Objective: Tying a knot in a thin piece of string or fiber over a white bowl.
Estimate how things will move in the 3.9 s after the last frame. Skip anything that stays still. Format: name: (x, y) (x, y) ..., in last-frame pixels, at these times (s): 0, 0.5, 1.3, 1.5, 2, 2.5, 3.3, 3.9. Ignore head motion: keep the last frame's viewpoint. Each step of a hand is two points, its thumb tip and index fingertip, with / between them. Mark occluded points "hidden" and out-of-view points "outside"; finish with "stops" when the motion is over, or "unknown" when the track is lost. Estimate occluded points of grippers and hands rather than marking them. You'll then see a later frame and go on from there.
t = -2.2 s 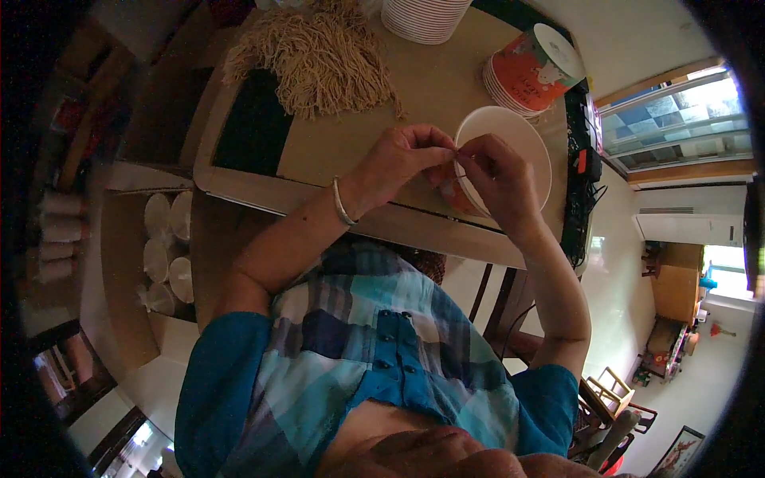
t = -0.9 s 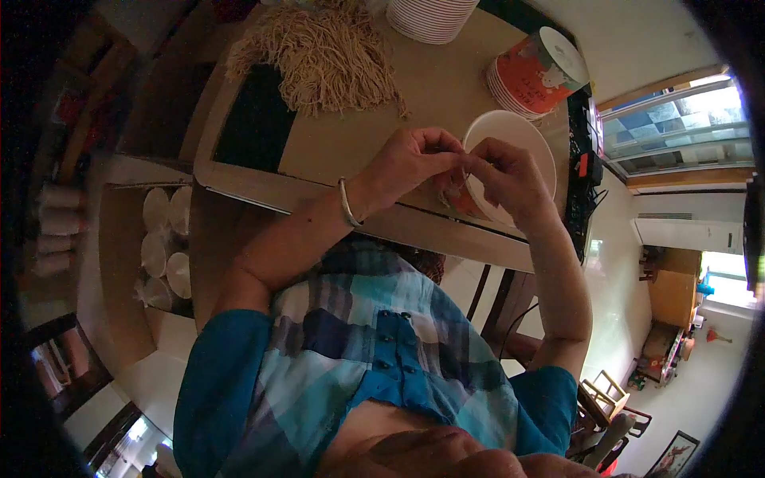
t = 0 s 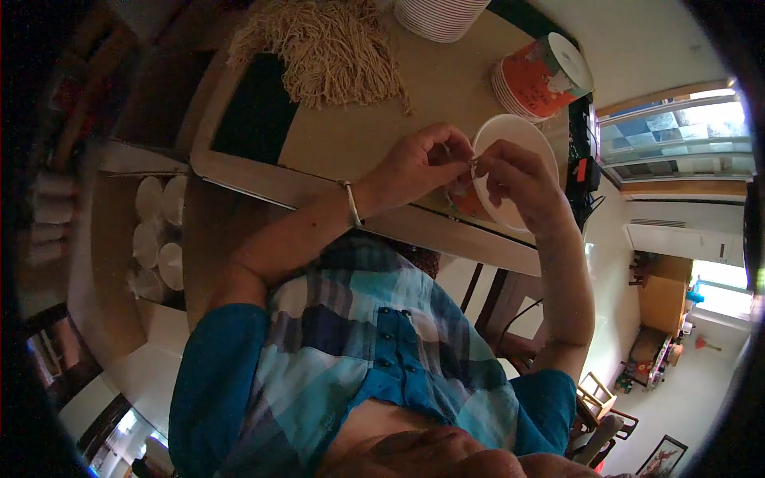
left hand: (466, 167)/(469, 153) (464, 166)/(464, 161) (458, 166)/(454, 160) (459, 165)/(454, 160) (458, 192)/(462, 177) (478, 203)/(472, 195) (467, 189)/(464, 177) (462, 167)/(462, 158)
right hand: (487, 163)/(481, 170) (484, 163)/(482, 171) (481, 167)/(488, 170) (482, 167)/(487, 170) (481, 169)/(487, 173) (488, 162)/(497, 171) (487, 166)/(492, 169) (485, 164)/(494, 165)

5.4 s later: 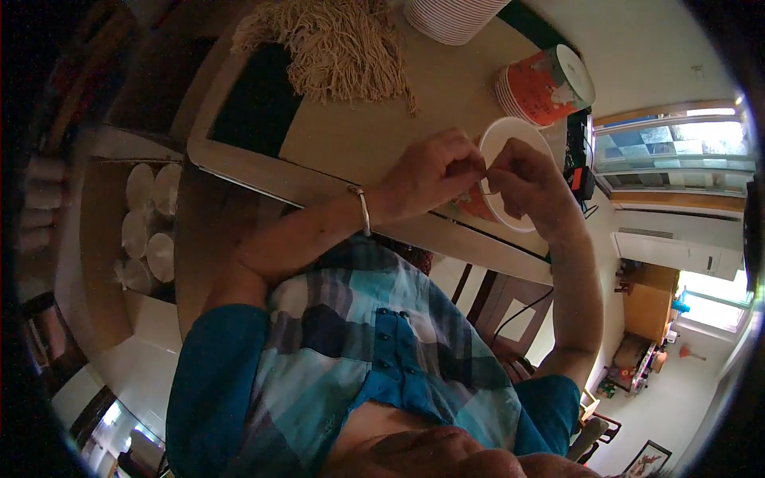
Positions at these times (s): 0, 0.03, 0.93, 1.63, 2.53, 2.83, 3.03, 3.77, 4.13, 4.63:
thin beige string: hidden hidden (491, 204) (493, 203) (487, 198) (488, 194) (490, 196) hidden hidden (476, 200)
left hand: (475, 176)/(477, 166) (475, 176)/(477, 166) (471, 180)/(470, 169) (462, 178)/(467, 167) (468, 175)/(464, 171) (472, 181)/(472, 171) (475, 183)/(474, 166) (474, 180)/(475, 175) (472, 188)/(468, 181) (460, 180)/(461, 172)
right hand: (493, 176)/(501, 179) (493, 175)/(502, 179) (497, 168)/(499, 171) (498, 167)/(500, 169) (496, 168)/(495, 153) (506, 173)/(498, 152) (506, 175)/(500, 155) (496, 178)/(497, 162) (490, 194)/(492, 176) (504, 192)/(502, 180)

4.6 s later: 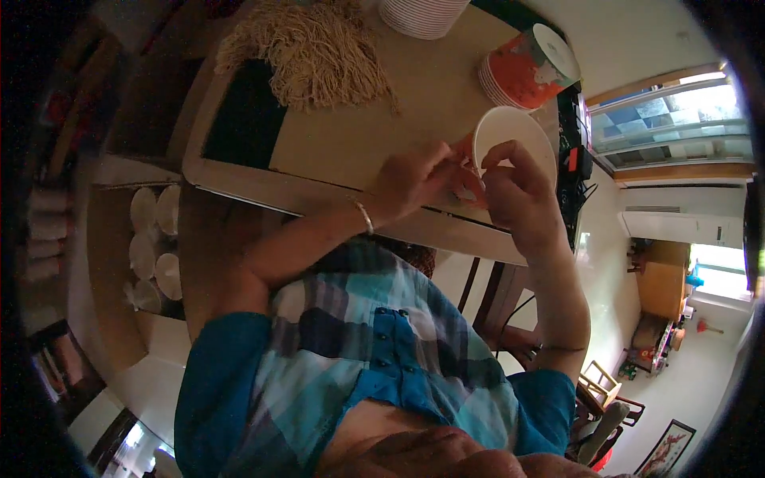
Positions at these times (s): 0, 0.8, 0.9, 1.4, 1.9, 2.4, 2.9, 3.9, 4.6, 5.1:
orange paper bowl with white interior: (509, 160) (510, 164) (512, 164) (516, 166) (514, 168) (513, 166) (496, 136) (488, 129) (485, 128) (462, 146)
thin beige string: (480, 171) (480, 168) (481, 168) (474, 168) (471, 167) (467, 165) (486, 180) (476, 174) (466, 208) (485, 167)
thin beige string: (464, 189) (459, 191) (454, 184) (438, 184) (405, 145) (336, 124) (301, 107) (267, 109) stops
left hand: (448, 171)/(448, 162) (426, 194)/(433, 185) (417, 185)/(424, 178) (412, 161)/(414, 166) (343, 85)/(351, 89) (237, 33)/(245, 33) (178, 36)/(184, 33) (394, 153)/(398, 137) (444, 240)/(447, 236) (473, 147)/(482, 140)
right hand: (490, 177)/(487, 165) (505, 168)/(501, 161) (507, 168)/(503, 161) (504, 182)/(497, 171) (496, 192)/(489, 178) (489, 196)/(483, 172) (494, 187)/(485, 181) (491, 178)/(485, 179) (494, 181)/(490, 180) (494, 192)/(494, 192)

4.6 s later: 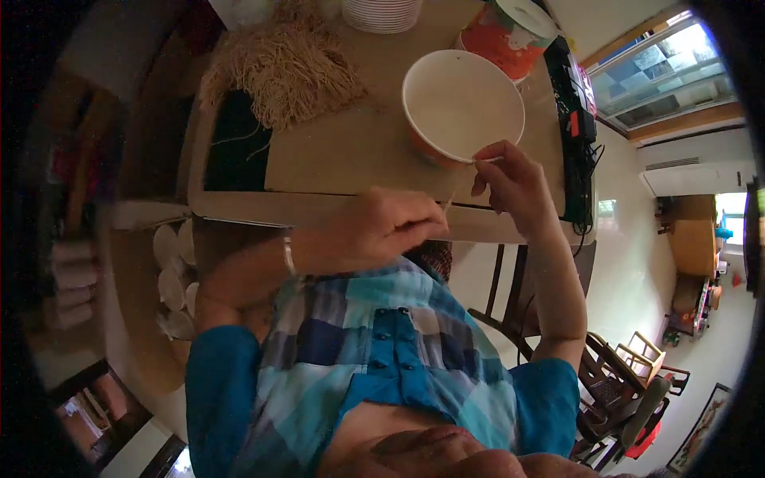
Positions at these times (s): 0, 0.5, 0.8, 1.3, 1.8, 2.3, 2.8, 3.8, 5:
orange paper bowl with white interior: (461, 109) (443, 133) (435, 136) (423, 131) (424, 131) (424, 128) (426, 127) (424, 123) (402, 120)
thin beige string: (454, 195) (460, 148) (466, 158) (449, 140) (446, 139) (451, 138) (451, 135) (435, 121) (384, 76)
left hand: (432, 232)/(436, 227) (430, 129)/(438, 120) (450, 135)/(455, 126) (423, 129)/(428, 123) (416, 119)/(423, 120) (417, 117)/(425, 120) (414, 113)/(417, 112) (394, 87)/(397, 80) (325, 70)/(329, 66)
right hand: (481, 162)/(478, 161) (483, 172)/(484, 173) (470, 185)/(481, 177) (483, 169)/(470, 158) (474, 177)/(474, 169) (477, 171)/(479, 169) (485, 169)/(485, 156) (472, 170)/(469, 170) (451, 103)/(440, 106)

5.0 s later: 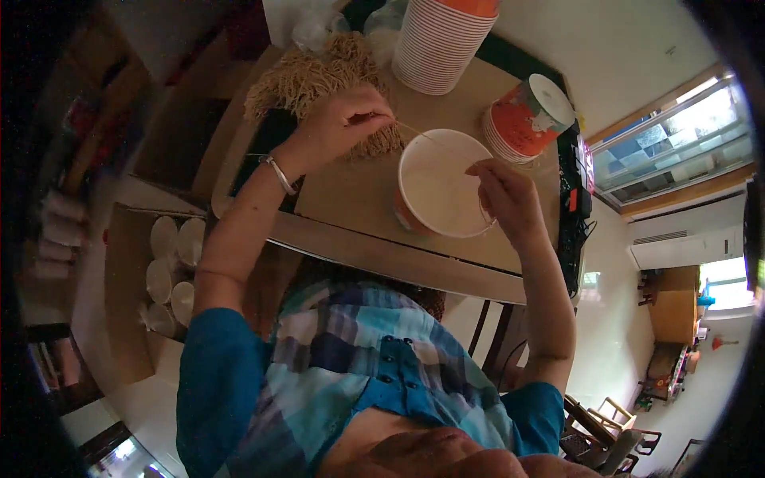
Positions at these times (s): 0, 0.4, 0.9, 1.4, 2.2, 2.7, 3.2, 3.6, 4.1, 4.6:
thin beige string: (433, 141) (444, 162) (438, 153) (435, 180) (441, 177) (430, 191) (435, 208) (455, 217) (452, 191) (452, 199)
left hand: (385, 122)/(388, 119) (395, 129)/(398, 123) (429, 159)/(431, 150) (420, 176)/(418, 167) (432, 168)/(431, 160) (421, 160)/(416, 154) (413, 167)/(401, 179) (425, 166)/(412, 184) (454, 174)/(437, 194) (440, 160)/(429, 184)
right hand: (481, 176)/(471, 176) (490, 163)/(495, 142) (443, 157)/(440, 152) (448, 182)/(450, 183) (444, 174)/(444, 160) (439, 168)/(439, 171) (453, 164)/(446, 171) (461, 184)/(457, 187) (456, 190)/(453, 190) (454, 189)/(453, 190)

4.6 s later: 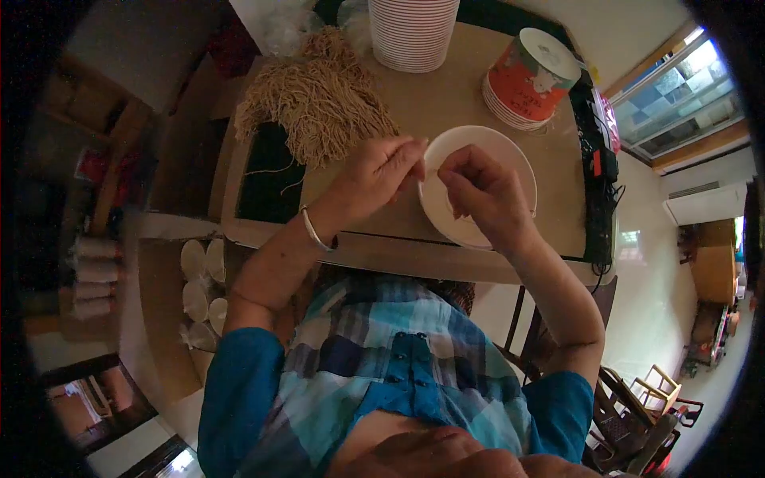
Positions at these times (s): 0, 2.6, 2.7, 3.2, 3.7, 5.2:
thin beige string: (445, 188) (445, 187) (446, 188) (448, 203) (443, 204) (435, 195)
left hand: (422, 147)/(418, 175) (423, 168)/(426, 166) (417, 163)/(420, 161) (407, 169)/(411, 160) (410, 172)/(415, 160) (413, 169)/(417, 159)

